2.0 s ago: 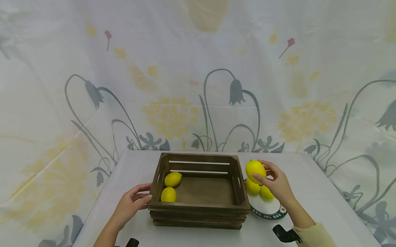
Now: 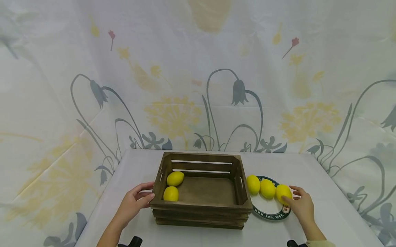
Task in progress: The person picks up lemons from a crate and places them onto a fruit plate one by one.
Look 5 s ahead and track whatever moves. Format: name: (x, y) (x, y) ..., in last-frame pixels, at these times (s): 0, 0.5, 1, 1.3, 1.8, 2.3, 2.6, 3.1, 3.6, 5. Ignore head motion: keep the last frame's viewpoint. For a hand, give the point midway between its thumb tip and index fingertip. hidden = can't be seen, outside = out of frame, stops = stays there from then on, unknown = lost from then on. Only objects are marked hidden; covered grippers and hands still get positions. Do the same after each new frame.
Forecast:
right hand: (288, 191) (289, 179) (284, 168) (278, 162) (264, 156) (253, 149) (245, 146) (229, 147) (210, 154) (181, 180)

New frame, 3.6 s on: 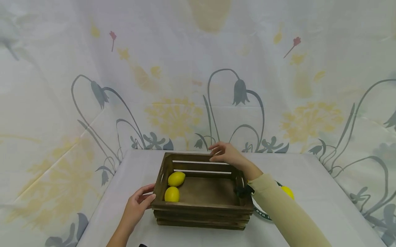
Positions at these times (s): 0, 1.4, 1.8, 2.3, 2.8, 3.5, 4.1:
yellow lemon: (176, 179) (176, 179) (191, 190) (202, 189) (192, 180) (201, 161) (218, 159)
right hand: (211, 154) (182, 180) (190, 193) (201, 192) (191, 181) (201, 160) (218, 158)

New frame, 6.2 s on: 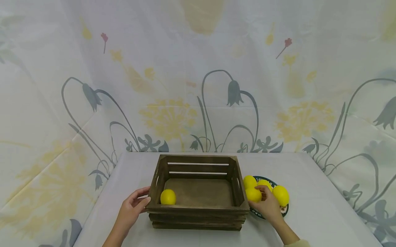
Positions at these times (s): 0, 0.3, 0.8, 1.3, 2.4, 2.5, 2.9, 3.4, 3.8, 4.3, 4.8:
right hand: (253, 194) (255, 198) (259, 190) (263, 176) (255, 153) (254, 151) (247, 147) (231, 148) (219, 149) (205, 159) (193, 169)

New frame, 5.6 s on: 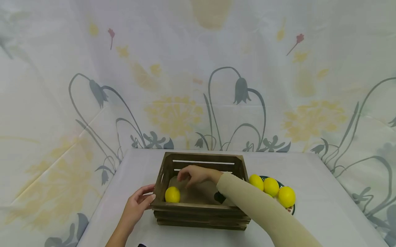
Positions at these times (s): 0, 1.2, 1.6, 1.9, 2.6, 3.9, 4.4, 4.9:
yellow lemon: (173, 196) (199, 191) (194, 188) (187, 179) (193, 156) (239, 159) (259, 170) (272, 187)
right hand: (184, 184) (199, 193) (194, 189) (186, 179) (193, 153) (240, 154) (260, 168) (272, 184)

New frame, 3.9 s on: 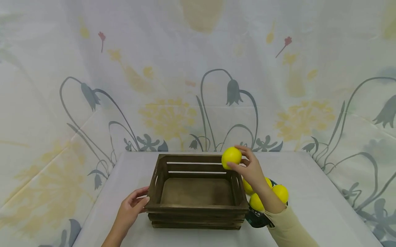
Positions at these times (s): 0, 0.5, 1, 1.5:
yellow lemon: (231, 158) (252, 169) (264, 186) hidden
right hand: (233, 154) (253, 167) (265, 183) unknown

